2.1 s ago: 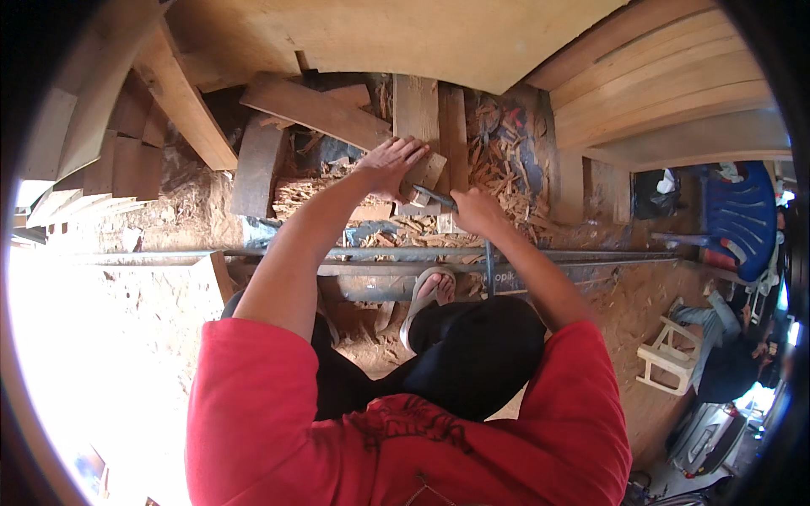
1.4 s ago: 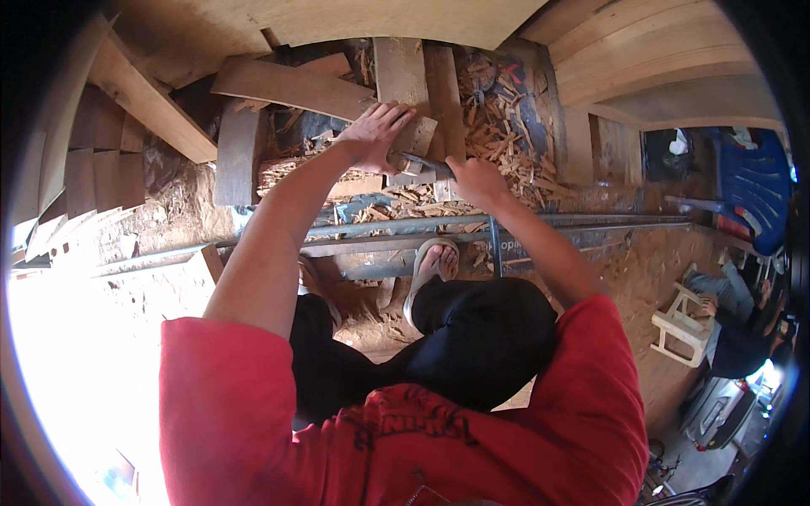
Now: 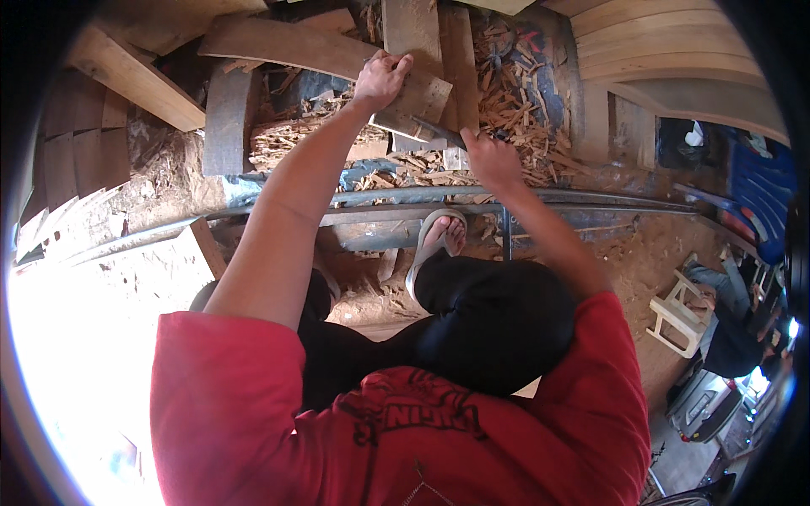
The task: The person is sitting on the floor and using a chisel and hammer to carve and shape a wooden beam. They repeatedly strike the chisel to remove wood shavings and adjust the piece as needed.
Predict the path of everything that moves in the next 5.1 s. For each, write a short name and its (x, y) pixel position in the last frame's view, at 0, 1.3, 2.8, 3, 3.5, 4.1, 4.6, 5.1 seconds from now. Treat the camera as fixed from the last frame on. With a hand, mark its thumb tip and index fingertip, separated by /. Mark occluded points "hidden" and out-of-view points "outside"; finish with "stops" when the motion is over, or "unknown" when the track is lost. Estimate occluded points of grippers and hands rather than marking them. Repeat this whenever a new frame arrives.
chisel with wooden handle: (447, 134) (443, 140) (446, 127) (439, 155) (437, 112) (434, 113) (428, 106) (425, 105)
left hand: (408, 60)/(405, 60) (416, 61)/(406, 60) (391, 103)/(380, 71) (384, 114)/(365, 89) (401, 112)/(395, 96) (389, 116)/(392, 111) (381, 120)/(386, 112) (381, 119)/(386, 113)
right hand: (473, 145)/(472, 139) (466, 157)/(462, 136) (446, 150)/(456, 122) (444, 180)/(441, 143) (437, 138)/(444, 103) (431, 136)/(441, 102) (430, 132)/(439, 98) (426, 132)/(436, 95)

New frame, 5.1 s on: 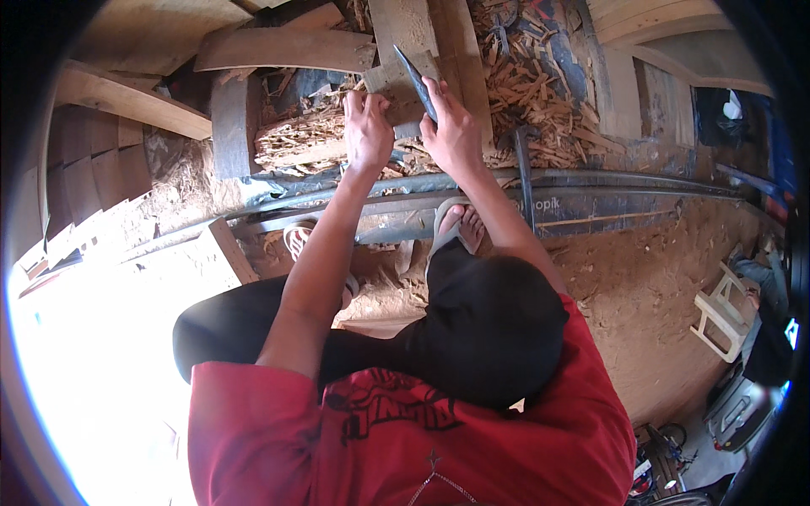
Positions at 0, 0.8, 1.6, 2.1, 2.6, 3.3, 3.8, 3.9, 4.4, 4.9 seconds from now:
chisel with wooden handle: (419, 86) (419, 151) (427, 134) (436, 125) (379, 50) (343, 55) (343, 59) (344, 60) (362, 55) (386, 52)
claw hammer: (524, 171) (524, 171) (524, 171) (524, 171) (524, 171) (523, 159) (524, 157) (523, 156) (558, 149) (482, 51)
small square wooden block: (400, 90) (417, 96) stops
left hand: (378, 107)/(382, 100) (369, 82)/(360, 63) (386, 108)/(371, 92) (370, 116)/(358, 95) (405, 50)/(401, 41) (375, 46)/(364, 54) (375, 49)/(364, 54) (375, 49)/(364, 53) (398, 55)/(392, 56) (414, 56)/(407, 58)
right hand: (427, 115)/(428, 75) (436, 177)/(421, 140) (438, 160)/(430, 124) (447, 146)/(442, 113) (479, 115)/(522, 68) (520, 192)/(534, 179) (519, 190)/(533, 181) (519, 190)/(533, 181) (531, 186)/(534, 181) (509, 121)/(508, 93)

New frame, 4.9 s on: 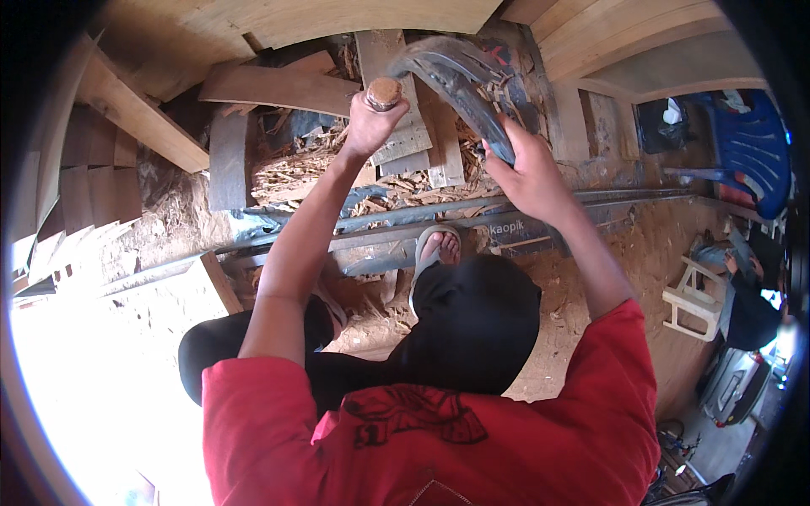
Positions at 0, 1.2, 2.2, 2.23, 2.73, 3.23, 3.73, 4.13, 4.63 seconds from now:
chisel with wooden handle: (382, 99) (375, 100) (378, 114) (376, 112) (384, 108) (384, 109) (381, 112) (375, 91) (391, 133)
claw hammer: (466, 99) (458, 81) (441, 136) (437, 132) (463, 105) (480, 176) (481, 173) (481, 190) (481, 190)
small square wooden block: (404, 135) (404, 135) (404, 135) (404, 135) (404, 135) (404, 135) (404, 135) (404, 135) (403, 159)
left hand: (404, 103)/(398, 104) (399, 107)/(395, 107) (405, 118)/(403, 112) (406, 115)/(403, 112) (408, 118)/(409, 108) (403, 126)/(399, 112) (292, 137)/(288, 102) (341, 92)/(343, 89) (382, 109)/(380, 116)
right hand: (486, 151)/(484, 130) (473, 150)/(474, 133) (470, 171)/(469, 153) (470, 176)/(470, 159) (477, 169)/(475, 153) (478, 201)/(489, 191) (486, 170)/(495, 151) (375, 104)/(381, 85) (403, 148)/(412, 149)

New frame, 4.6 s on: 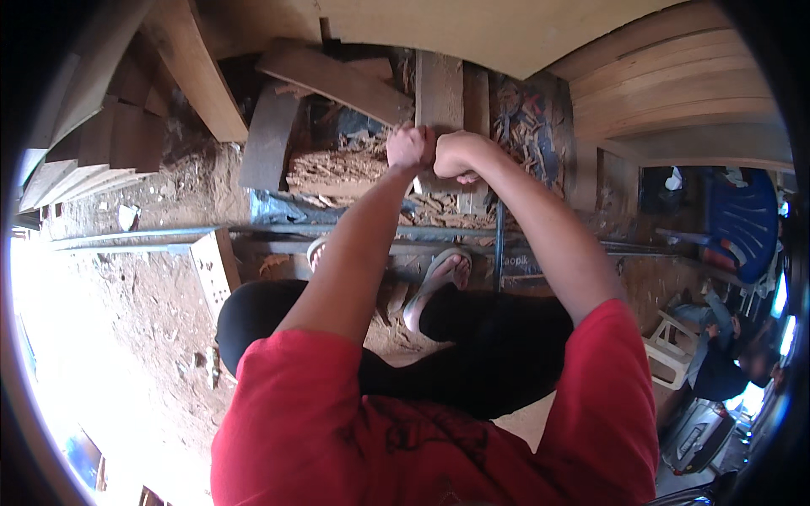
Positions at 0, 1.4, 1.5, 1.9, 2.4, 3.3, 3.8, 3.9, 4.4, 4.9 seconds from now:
chisel with wooden handle: (437, 154) (470, 139) (466, 142) (459, 141) (459, 140) (465, 201) (453, 207) (452, 205) (454, 193) (451, 202)
small square wooden block: (442, 181) (441, 167) (436, 165) (439, 168) (435, 169) (443, 164) stops
left hand: (429, 129)/(424, 135) (423, 125)/(419, 129) (414, 137)/(410, 131) (429, 159)/(407, 131) (408, 165)/(405, 140) (416, 137)/(414, 130) (418, 141)/(412, 137) stops
right hand: (450, 171)/(456, 174) (452, 143)/(460, 148) (453, 143)/(458, 148) (447, 146)/(450, 146) (446, 150)/(455, 148) (473, 220)/(463, 186) (457, 221)/(454, 189) (456, 221)/(453, 188) (468, 221)/(454, 187) (454, 220)/(454, 192)

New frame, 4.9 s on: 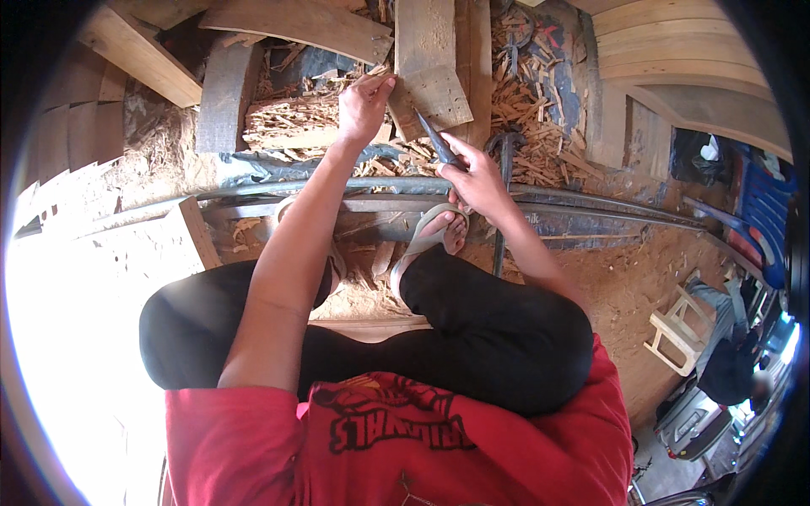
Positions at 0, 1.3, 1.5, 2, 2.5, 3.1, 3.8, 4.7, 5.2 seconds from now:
chisel with wooden handle: (442, 148) (451, 157) (449, 155) (437, 152) (444, 149) (459, 126) (460, 123) stops
claw hammer: (506, 167) (510, 181) (508, 180) (509, 174) (523, 179) (544, 206) (563, 198) (553, 209) (534, 190)
left hand: (393, 78)/(391, 74) (458, 170)/(463, 154) (462, 171)/(462, 152) (458, 167)/(449, 151) (466, 161)/(454, 147) (475, 132)/(464, 127) (479, 131)/(464, 126) (472, 127)/(464, 121) (469, 126)/(461, 123)
right hand: (441, 171)/(443, 135) (503, 214)/(521, 202) (492, 221)/(509, 211) (493, 209)/(510, 197) (506, 211)/(513, 208) (537, 239)/(547, 231) (541, 234)/(549, 227) (524, 238)/(534, 233) (535, 230)/(544, 232)

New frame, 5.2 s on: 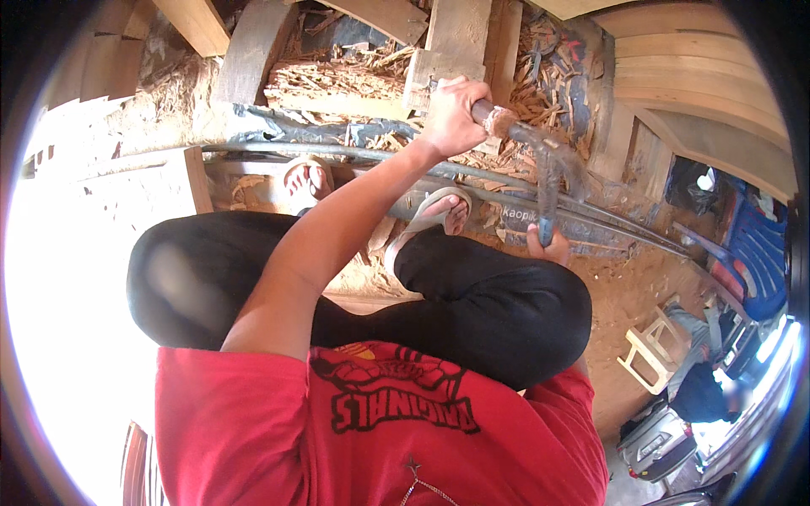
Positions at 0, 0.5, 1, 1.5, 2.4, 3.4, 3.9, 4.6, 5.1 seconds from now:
chisel with wooden handle: (478, 109) (486, 121) (477, 113) (466, 115) (464, 136) (467, 142) (454, 139) (465, 135) (463, 118)
claw hammer: (548, 180) (523, 179) (561, 201) stops
small square wooden block: (440, 76) (440, 76) (446, 89) stops
left hand: (491, 115)/(484, 111) (490, 135)/(493, 102) (447, 127)/(431, 61) (437, 129)/(422, 60) (431, 125)/(428, 59) (419, 72)/(414, 62) stops
right hand: (534, 225)/(542, 229) (508, 213)/(522, 209) (540, 150)/(554, 137) (478, 130)/(488, 121) (465, 152)/(473, 136) (477, 165)/(481, 135) (454, 161)/(455, 141) (470, 153)/(472, 123) (476, 135)/(470, 109)

